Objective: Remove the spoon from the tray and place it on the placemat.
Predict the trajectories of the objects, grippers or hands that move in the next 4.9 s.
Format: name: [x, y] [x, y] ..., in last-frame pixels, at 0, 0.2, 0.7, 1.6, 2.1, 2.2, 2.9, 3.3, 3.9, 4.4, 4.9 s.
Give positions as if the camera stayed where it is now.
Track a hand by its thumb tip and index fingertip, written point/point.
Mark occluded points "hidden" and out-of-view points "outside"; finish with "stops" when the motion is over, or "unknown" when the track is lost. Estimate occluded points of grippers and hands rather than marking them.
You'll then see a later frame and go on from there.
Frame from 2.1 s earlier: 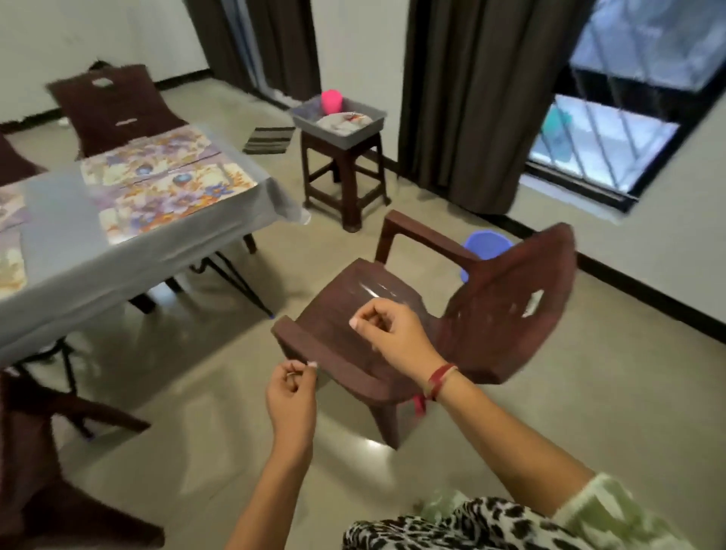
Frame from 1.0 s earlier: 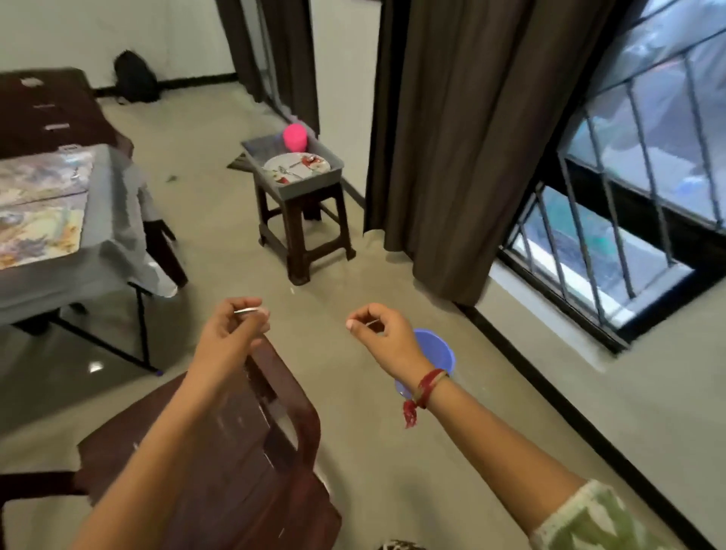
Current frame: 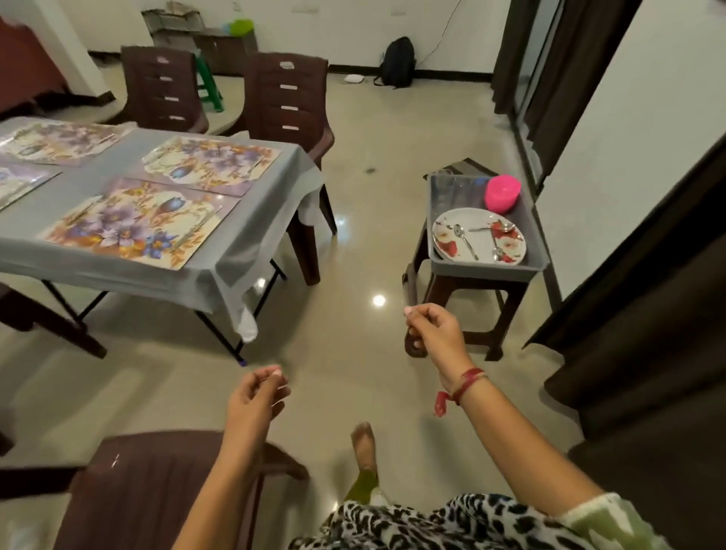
steel spoon: [463, 240] [463, 240] [463, 240] [493, 238] [494, 248] [492, 243] [485, 188] [467, 208] [453, 206] [468, 179] [444, 152]
steel spoon: [498, 249] [498, 249] [498, 249] hidden hidden hidden hidden hidden hidden [471, 183] [448, 143]
steel spoon: [490, 229] [490, 229] [490, 229] [490, 229] [501, 232] [500, 233] [450, 194] [457, 182] [444, 179] [449, 166] [438, 149]
left hand: [278, 374]/[283, 369] [318, 272]/[322, 270] [435, 192]/[436, 193] [470, 207]/[472, 208] [489, 226]/[488, 227] [488, 225]/[487, 226] [450, 189]/[447, 197] [449, 187]/[451, 189] [438, 179]/[437, 187] [440, 165]/[440, 173] [440, 149]/[443, 152]
right hand: [407, 309]/[404, 318] [429, 236]/[426, 242] [483, 206]/[482, 208] [491, 236]/[492, 238] [496, 242]/[495, 250] [492, 240]/[488, 245] [477, 188]/[476, 188] [454, 204]/[455, 205] [440, 202]/[439, 206] [459, 185]/[453, 184] [434, 158]/[427, 158]

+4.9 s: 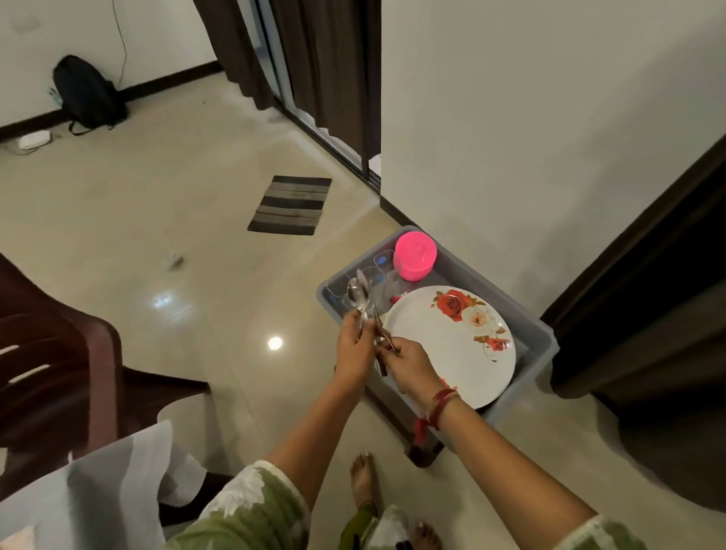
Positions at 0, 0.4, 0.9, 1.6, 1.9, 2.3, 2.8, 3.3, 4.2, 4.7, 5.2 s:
steel spoon: hidden hidden [393, 267] [413, 285] [410, 289] [423, 230] [200, 234] outside outside outside outside
steel spoon: [368, 308] [363, 275] [353, 257] [332, 262] [335, 266] [342, 242] [183, 253] outside outside outside outside
steel spoon: [369, 297] [356, 261] [347, 246] [330, 247] [333, 251] [337, 229] [165, 243] outside outside outside outside
steel spoon: [360, 314] [346, 259] [341, 242] [322, 244] [323, 248] [328, 226] [145, 241] outside outside outside outside
left hand: [370, 320]/[376, 319] [356, 282]/[365, 290] [350, 260]/[360, 266] [327, 266]/[335, 271] [330, 269]/[337, 274] [338, 243]/[347, 256] [182, 261]/[206, 261] outside outside outside outside
right hand: [374, 343]/[370, 355] [369, 293]/[362, 307] [387, 278]/[379, 295] [396, 296]/[395, 298] [404, 287]/[405, 295] [426, 223]/[418, 221] [204, 211]/[199, 219] outside outside outside outside

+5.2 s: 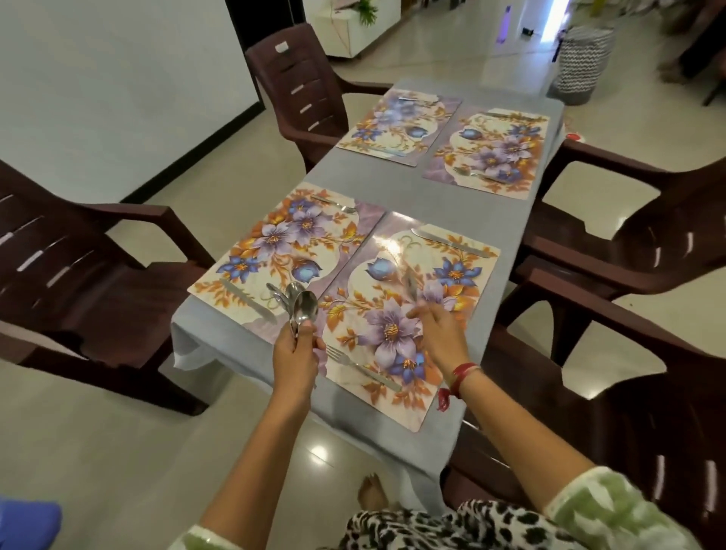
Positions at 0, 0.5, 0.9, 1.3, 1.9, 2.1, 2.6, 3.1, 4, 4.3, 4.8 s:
steel spoon: [416, 297] [454, 251] [439, 238] [430, 242] [430, 242] [430, 242] [435, 244] stops
steel spoon: [303, 312] [359, 262] [374, 262] [380, 259] [386, 269] [387, 270] [391, 266] [457, 310] outside outside outside
steel spoon: [294, 298] [351, 252] [366, 251] [372, 249] [379, 258] [379, 258] [383, 256] [449, 296] outside outside outside
steel spoon: [281, 301] [343, 252] [359, 254] [365, 251] [370, 259] [371, 259] [376, 259] [441, 303] outside outside outside
left hand: [302, 319]/[316, 326] [357, 268]/[365, 278] [372, 268]/[380, 276] [378, 265]/[386, 275] [384, 277]/[390, 287] [385, 277]/[392, 287] [388, 272]/[398, 284] [448, 322]/[468, 323] outside outside outside
right hand: [421, 306]/[408, 320] [462, 254]/[461, 267] [448, 242]/[446, 242] [439, 244]/[437, 246] [458, 237]/[455, 237] [457, 238]/[455, 240] [455, 224]/[454, 223] [457, 318]/[452, 323] outside outside outside

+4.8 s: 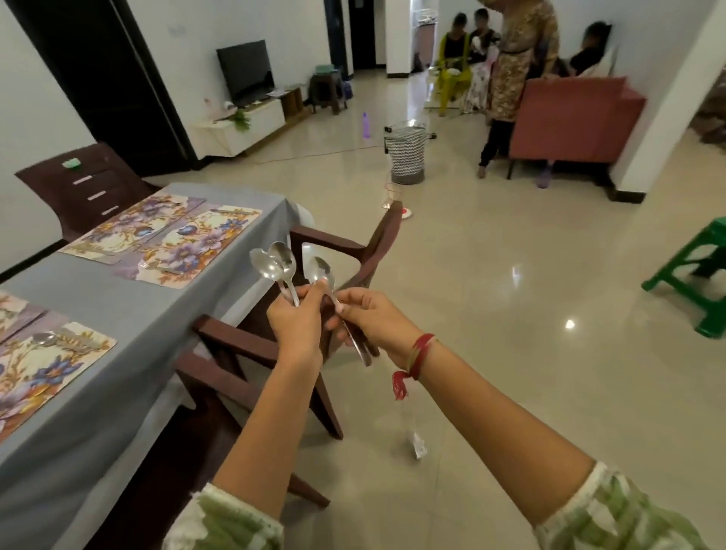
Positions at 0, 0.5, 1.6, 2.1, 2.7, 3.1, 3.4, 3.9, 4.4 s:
steel spoon: [331, 295] [376, 182] [286, 162] [244, 181] [228, 203] [226, 209] [225, 212] [223, 215] [226, 204]
steel spoon: [285, 269] [345, 174] [270, 176] [252, 185] [225, 199] [226, 196] [225, 200] [224, 205] [210, 193]
steel spoon: [273, 274] [340, 177] [268, 177] [251, 186] [223, 201] [223, 197] [223, 202] [222, 206] [209, 194]
left hand: [322, 281]/[321, 290] [366, 176]/[363, 182] [281, 179]/[280, 180] [261, 187]/[261, 188] [236, 201]/[237, 201] [236, 200]/[238, 196] [235, 203]/[236, 202] [233, 208]/[235, 205] [218, 194]/[223, 195]
right hand: [338, 304]/[326, 303] [375, 191]/[368, 193] [287, 168]/[285, 170] [250, 191]/[250, 186] [235, 210]/[233, 206] [230, 214]/[230, 214] [227, 216]/[228, 217] [226, 219]/[227, 221] [216, 200]/[220, 198]

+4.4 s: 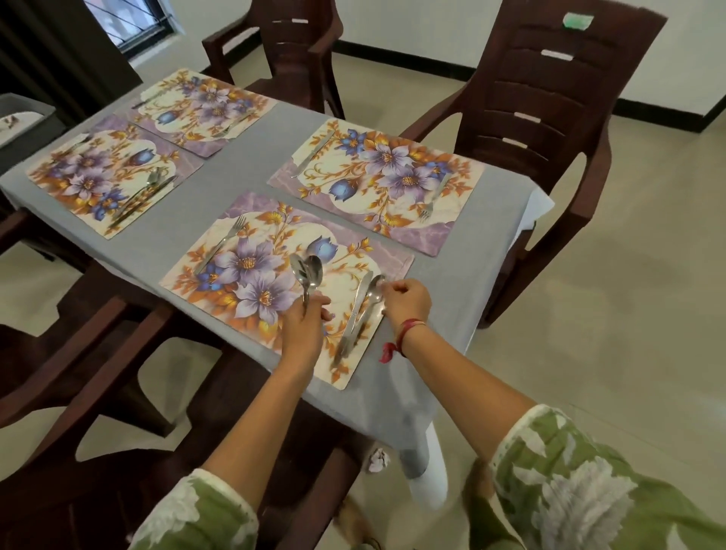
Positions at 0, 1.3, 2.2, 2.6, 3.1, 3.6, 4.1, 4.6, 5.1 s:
steel spoon: [312, 277] outside outside outside outside [399, 26] [331, 117] [318, 172] [321, 170]
steel spoon: [301, 277] outside outside outside outside outside [362, 26] [344, 53] [340, 68]
left hand: [316, 294]/[331, 302] outside/[656, 3] outside outside outside [398, 12]/[398, 16] [355, 86]/[353, 83] [345, 114]/[343, 113] [340, 125]/[340, 124]
right hand: [382, 282]/[385, 290] outside/[668, 7] outside outside outside [412, 8]/[411, 8] [339, 104]/[338, 94] [322, 152]/[327, 155] [321, 152]/[326, 152]

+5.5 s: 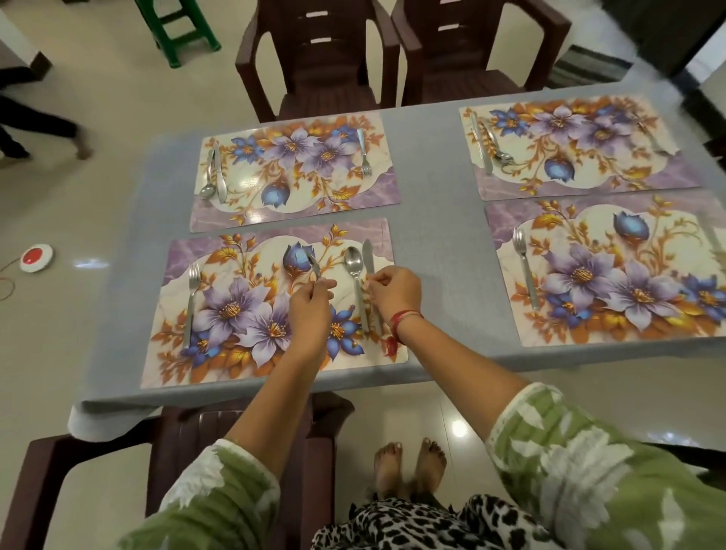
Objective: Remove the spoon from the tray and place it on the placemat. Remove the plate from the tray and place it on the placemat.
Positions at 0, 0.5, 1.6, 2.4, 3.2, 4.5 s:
steel spoon: [314, 269] [511, 224] outside outside outside hidden
left hand: [321, 282]/[336, 283] [498, 222]/[513, 233] [701, 225]/[697, 228] [689, 211]/[674, 201] [588, 322]/[591, 312] unknown
right hand: [374, 279]/[368, 283] [507, 239]/[495, 232] [722, 248]/[716, 252] outside [649, 345]/[641, 335] unknown

